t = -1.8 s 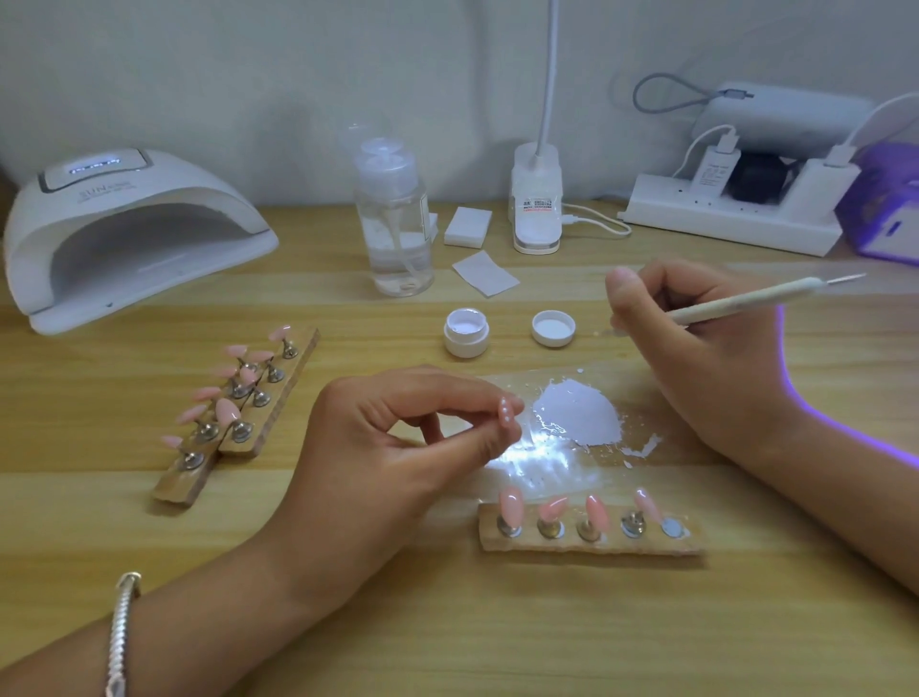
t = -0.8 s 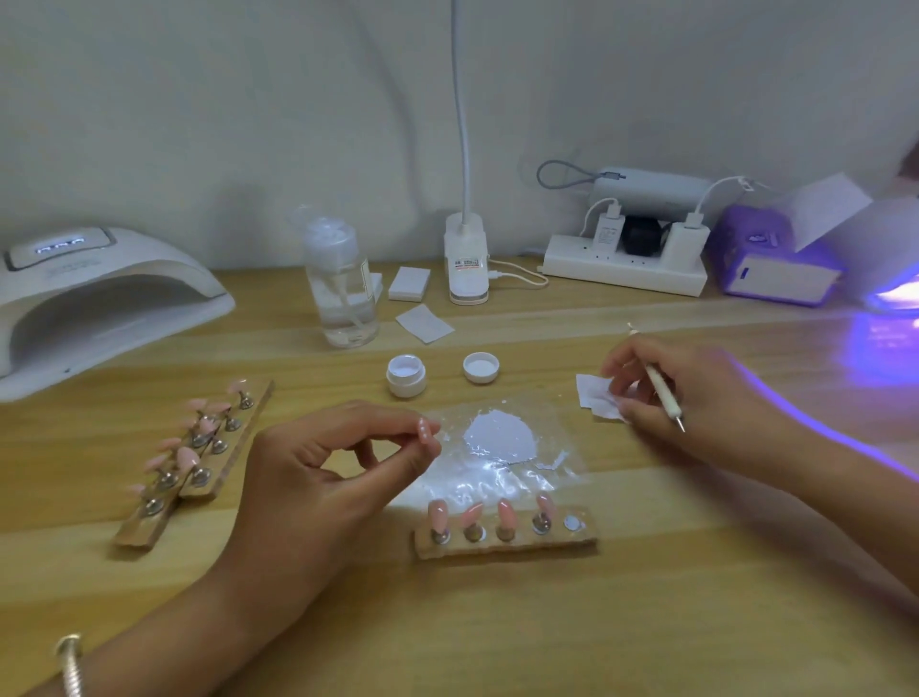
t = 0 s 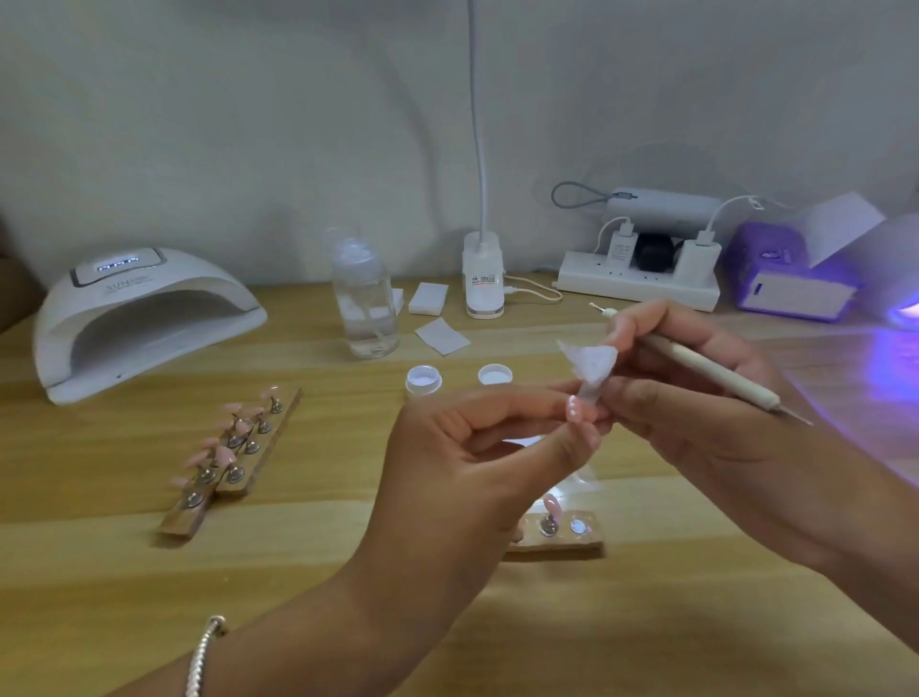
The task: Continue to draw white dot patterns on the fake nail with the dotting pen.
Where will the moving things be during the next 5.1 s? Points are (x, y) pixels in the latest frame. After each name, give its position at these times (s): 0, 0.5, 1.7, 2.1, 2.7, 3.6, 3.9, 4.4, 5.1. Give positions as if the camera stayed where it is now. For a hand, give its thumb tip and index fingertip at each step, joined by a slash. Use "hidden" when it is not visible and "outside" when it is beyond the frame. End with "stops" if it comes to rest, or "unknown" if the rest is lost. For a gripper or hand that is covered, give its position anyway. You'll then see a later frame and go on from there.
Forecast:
white dotting pen: (704, 366) (683, 424) (689, 434) (691, 439) (694, 449) (692, 453) (694, 457) (699, 463) (671, 405)
pink fake nail on metal stand: (574, 411) (545, 399) (542, 431) (543, 433) (553, 443) (553, 444) (553, 444) (548, 439) (602, 506)
small white wipe: (590, 365) (585, 400) (584, 420) (591, 422) (601, 426) (603, 436) (604, 441) (605, 448) (652, 400)
left hand: (599, 430)/(608, 408) (584, 435)/(574, 413) (549, 439)/(562, 416) (552, 446)/(561, 419) (567, 457)/(572, 426) (565, 455)/(575, 435) (563, 454)/(571, 436) (562, 451)/(570, 430) (620, 514)/(612, 509)
right hand: (610, 399)/(618, 357) (578, 401)/(558, 384) (556, 434)/(564, 412) unknown

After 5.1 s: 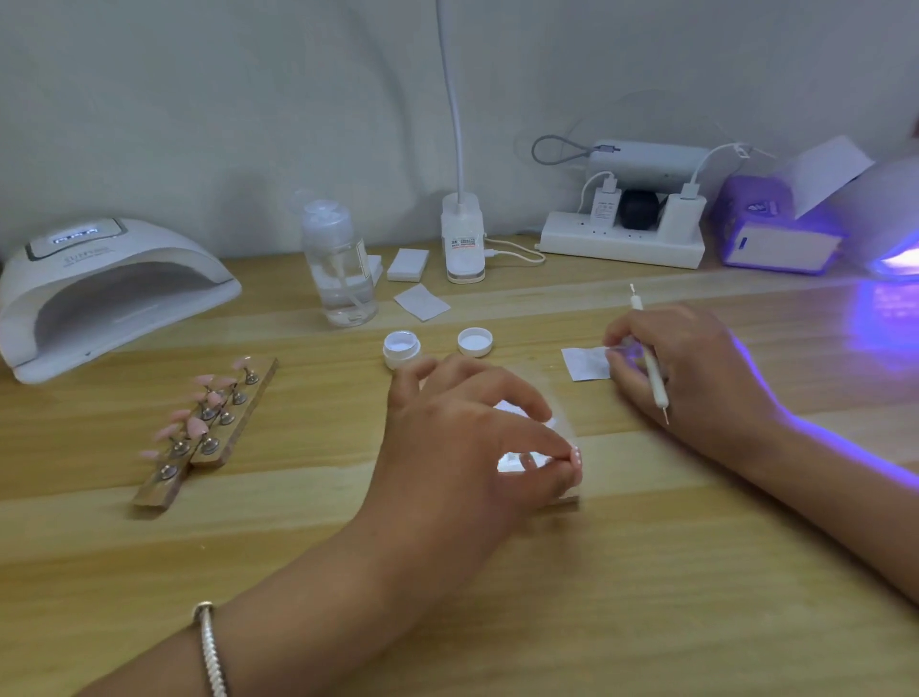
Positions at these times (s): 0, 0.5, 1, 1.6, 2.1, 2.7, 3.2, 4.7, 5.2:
white dotting pen: (650, 361) (646, 364) (649, 362) (687, 324) (556, 341) (545, 347) (544, 347) hidden hidden
pink fake nail on metal stand: (576, 460) (564, 471) (556, 471) stops
pink fake nail on metal stand: hidden hidden (530, 468) (483, 393) (431, 398) (434, 409) (438, 412) hidden hidden
small white wipe: (627, 354) (628, 357) (632, 359) (605, 398) hidden hidden hidden hidden hidden
left hand: (592, 467)/(585, 462) (584, 478)/(570, 473) (554, 483)/(539, 470) (487, 403)/(490, 402) (435, 413)/(441, 401) (441, 422)/(440, 408) (436, 427)/(442, 415) unknown
right hand: (617, 364)/(617, 357) (613, 366)/(612, 356) (608, 358)/(615, 349) (660, 288)/(680, 278) (507, 318)/(513, 377) (501, 326)/(507, 381) (501, 326)/(507, 379) unknown

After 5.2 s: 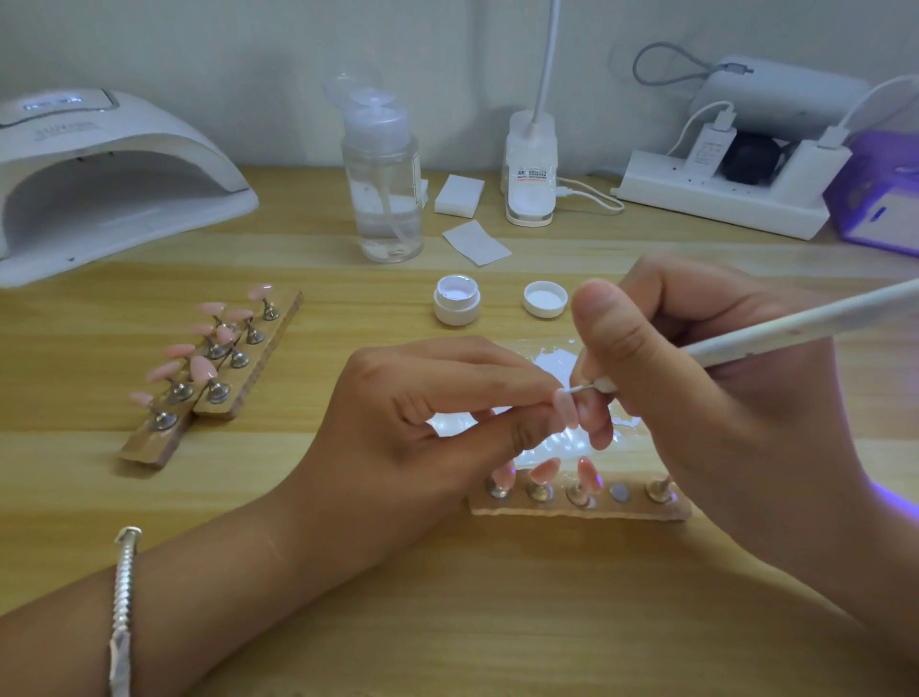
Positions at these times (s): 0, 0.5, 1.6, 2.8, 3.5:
white dotting pen: hidden hidden (773, 333) (673, 318) (673, 318)
pink fake nail on metal stand: hidden hidden (562, 406) (545, 383) (542, 379)

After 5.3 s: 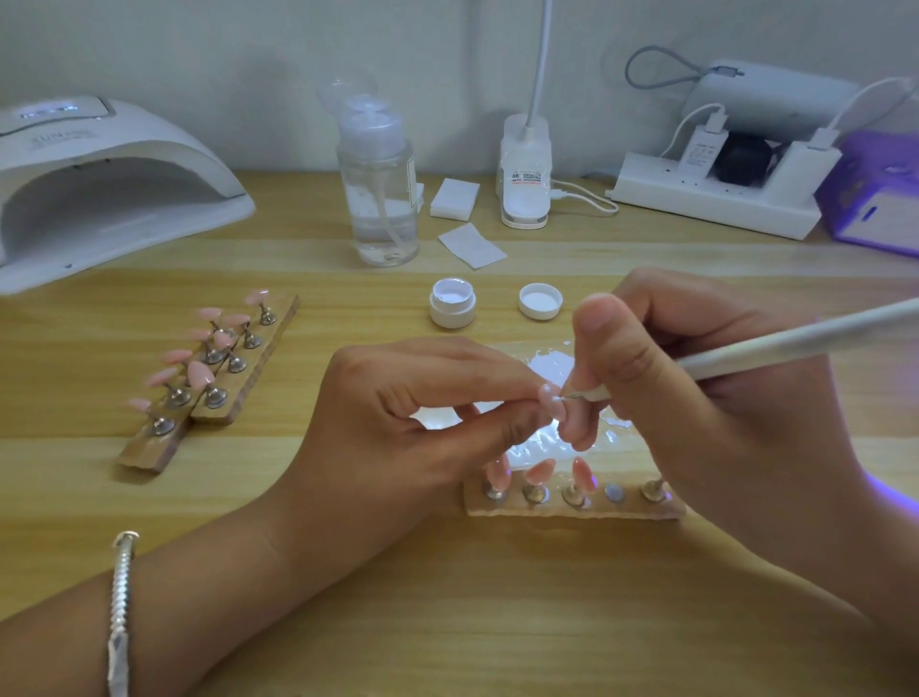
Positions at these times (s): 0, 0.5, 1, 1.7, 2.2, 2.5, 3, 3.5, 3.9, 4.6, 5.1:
white dotting pen: (761, 349) (762, 348) (762, 347) (683, 301) (661, 315) (664, 312) (800, 332) (773, 361) (765, 361) stops
pink fake nail on metal stand: (551, 402) (551, 403) (552, 403) (541, 387) (536, 381) (537, 383) (546, 397) stops

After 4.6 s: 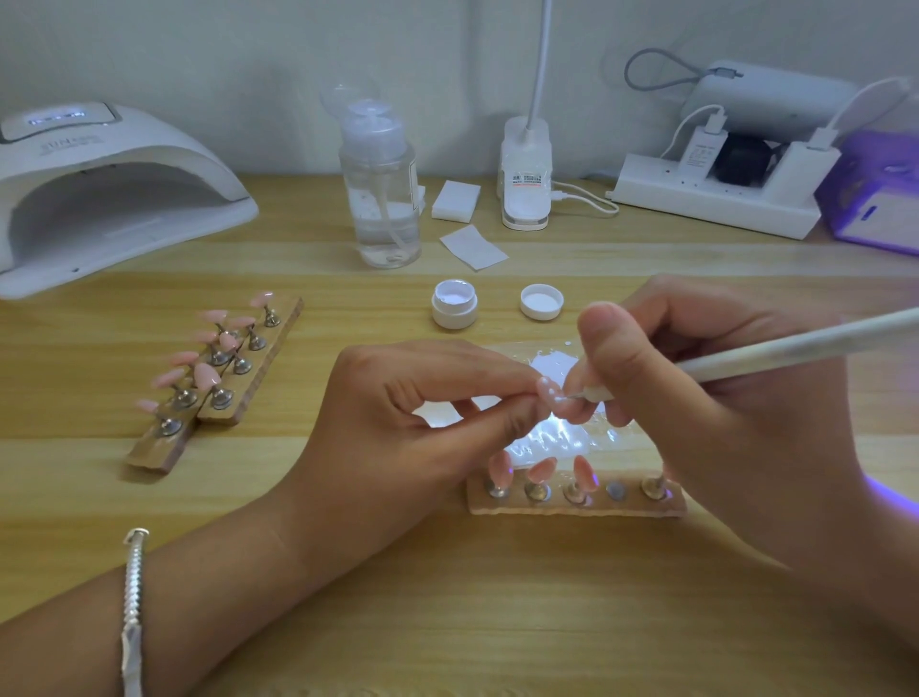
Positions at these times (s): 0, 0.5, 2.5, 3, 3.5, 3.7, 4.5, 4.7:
white dotting pen: (761, 355) (762, 354) hidden hidden hidden (716, 311) (681, 349) (684, 348)
pink fake nail on metal stand: (550, 394) (551, 394) hidden hidden (631, 477) stops
pink fake nail on metal stand: (583, 477) (583, 477) (583, 477) (583, 477) (581, 477) (581, 477) (567, 443) (535, 392)

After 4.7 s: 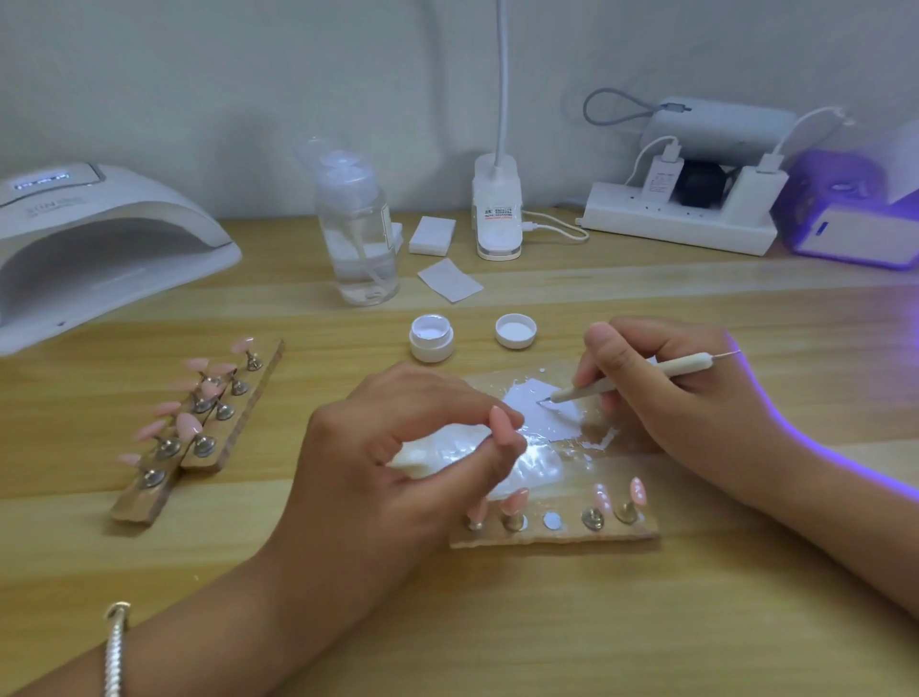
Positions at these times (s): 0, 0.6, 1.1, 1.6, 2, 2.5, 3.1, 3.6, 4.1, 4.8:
white dotting pen: (643, 375) (636, 380) (635, 384) (632, 389) (633, 386) (637, 377) (678, 363) (693, 397) stops
pink fake nail on metal stand: (501, 427) (471, 390) (465, 389) (466, 390) (481, 406) (484, 410) (502, 427) (512, 424) stops
left hand: (516, 425)/(509, 443) (496, 405)/(495, 414) (484, 399)/(484, 403) (483, 400)/(483, 402) (497, 415)/(497, 415) (504, 419)/(496, 423) (523, 452)/(515, 444) (530, 440)/(531, 424) stops
right hand: (591, 319)/(586, 387) (585, 334)/(577, 390) (581, 332)/(579, 393) (574, 343)/(571, 398) (580, 337)/(573, 394) (605, 321)/(564, 371) (603, 318)/(573, 379) (539, 350)/(562, 423) (552, 331)/(562, 417) (547, 344)/(561, 423)

